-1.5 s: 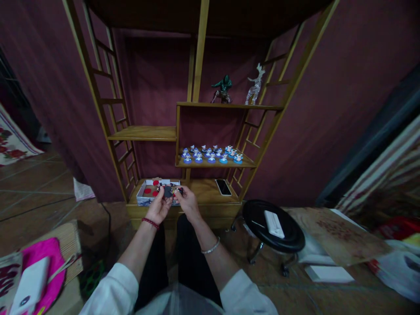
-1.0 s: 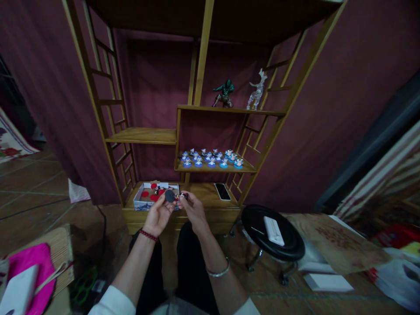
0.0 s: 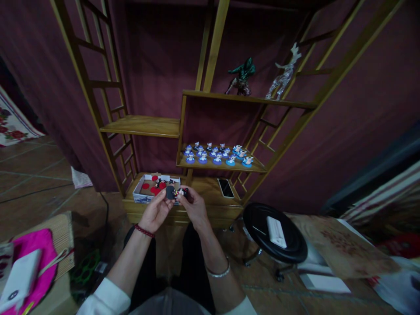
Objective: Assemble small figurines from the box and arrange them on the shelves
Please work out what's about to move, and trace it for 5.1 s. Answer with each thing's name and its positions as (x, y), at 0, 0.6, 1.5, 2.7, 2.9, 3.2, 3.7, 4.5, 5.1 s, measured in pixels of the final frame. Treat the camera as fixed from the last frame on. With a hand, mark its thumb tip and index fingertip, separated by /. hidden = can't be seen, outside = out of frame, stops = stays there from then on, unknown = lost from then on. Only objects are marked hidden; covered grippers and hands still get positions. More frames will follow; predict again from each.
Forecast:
small dark-haired figurine: (182, 192) (180, 191) (180, 190) (173, 192) (172, 192) (174, 194) (176, 193) (185, 192) (180, 193)
left hand: (166, 191)/(171, 185) (164, 191)/(168, 188) (168, 189)/(172, 188) (164, 189)/(169, 190) (164, 189)/(169, 191) (165, 191)/(168, 192) (165, 193)/(168, 192) (174, 194)/(175, 187) (171, 193)/(173, 189)
right hand: (179, 196)/(180, 187) (176, 195)/(176, 187) (178, 193)/(176, 184) (175, 196)/(168, 187) (175, 196)/(168, 188) (174, 197)/(169, 189) (174, 196)/(171, 189) (182, 196)/(180, 188) (180, 195)/(174, 188)

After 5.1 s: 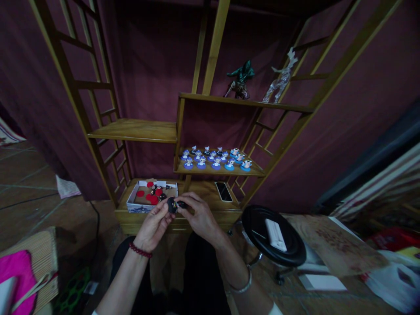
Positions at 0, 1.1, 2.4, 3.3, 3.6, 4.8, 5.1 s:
small dark-haired figurine: (180, 205) (177, 203) (179, 213) (187, 224) (180, 225) (174, 226) (175, 223)
round black figurine base: (171, 206) (169, 205) (169, 216) (173, 229) (169, 229) (167, 232) (168, 227)
left hand: (170, 205)/(172, 200) (168, 205)/(168, 197) (167, 216)/(168, 207) (172, 233)/(173, 219) (168, 233)/(168, 222) (163, 226)/(167, 227) (164, 226)/(167, 225)
right hand: (180, 208)/(174, 200) (176, 206)/(171, 200) (176, 216)/(170, 212) (181, 233)/(177, 221) (177, 232)/(172, 222) (172, 231)/(165, 229) (175, 227)/(164, 219)

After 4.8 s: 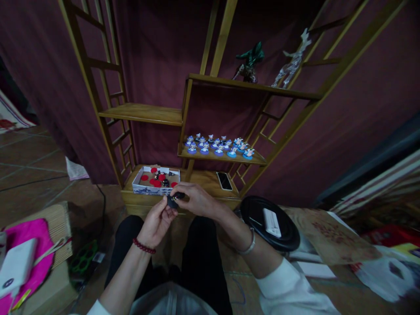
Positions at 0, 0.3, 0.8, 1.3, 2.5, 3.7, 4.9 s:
small dark-haired figurine: (178, 196) (179, 195) (174, 191) (175, 189) (181, 170) stops
round black figurine base: (171, 202) (172, 199) (170, 199) (172, 199) (178, 181) (177, 179) (176, 177)
left hand: (168, 198)/(172, 198) (169, 198)/(172, 197) (166, 197)/(169, 195) (168, 197)/(173, 195) (175, 180)/(176, 177) stops
right hand: (176, 200)/(170, 198) (179, 198)/(169, 190) (175, 196)/(169, 184) (176, 195)/(169, 182) (181, 174)/(176, 162) (184, 176)/(180, 160) (181, 173)/(178, 162)

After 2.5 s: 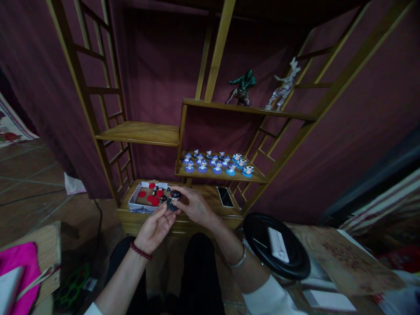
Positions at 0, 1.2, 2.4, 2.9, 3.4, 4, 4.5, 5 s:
small dark-haired figurine: (175, 196) (174, 194) (173, 192) (171, 194) (170, 204) (166, 218) (157, 205) (156, 180)
round black figurine base: (172, 207) (172, 204) (170, 201) (167, 204) (168, 213) (164, 227) (157, 212) (155, 190)
left hand: (169, 206)/(170, 202) (168, 206)/(171, 196) (167, 203)/(171, 198) (164, 206)/(167, 200) (163, 214)/(166, 210) (159, 226)/(165, 220) (151, 212)/(154, 205) (151, 190)/(154, 186)
right hand: (175, 201)/(169, 188) (178, 202)/(174, 185) (174, 199)/(172, 187) (172, 202)/(170, 189) (170, 212)/(168, 200) (166, 229)/(161, 207) (159, 213)/(152, 190) (156, 185)/(150, 173)

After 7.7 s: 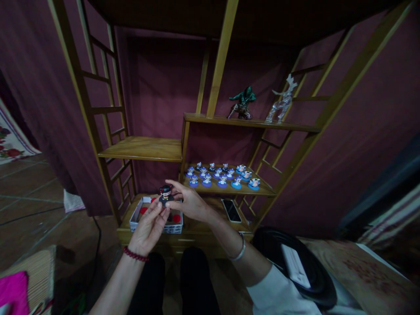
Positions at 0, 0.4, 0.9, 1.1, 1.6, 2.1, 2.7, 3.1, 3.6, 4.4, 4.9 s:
small dark-haired figurine: (166, 192) (167, 193) (169, 194) (168, 193) (163, 189) (159, 183) (155, 173) (152, 162) (152, 153) (150, 145) (148, 142)
round black figurine base: (165, 201) (166, 203) (168, 205) (168, 204) (164, 199) (159, 192) (154, 182) (150, 171) (150, 163) (147, 153) (144, 150)
left hand: (162, 205)/(161, 198) (163, 206)/(162, 199) (164, 207)/(164, 199) (164, 206)/(163, 198) (160, 202)/(159, 194) (154, 196)/(155, 189) (150, 184)/(147, 180) (148, 175)/(144, 170) (149, 167)/(144, 162) (146, 157)/(144, 152) (144, 153)/(143, 149)
right hand: (167, 205)/(165, 181) (169, 200)/(165, 185) (170, 201)/(166, 190) (170, 200)/(167, 187) (165, 204)/(163, 182) (158, 197)/(156, 182) (152, 185)/(153, 175) (150, 174)/(150, 164) (149, 166)/(151, 155) (147, 154)/(146, 145) (144, 151)/(145, 142)

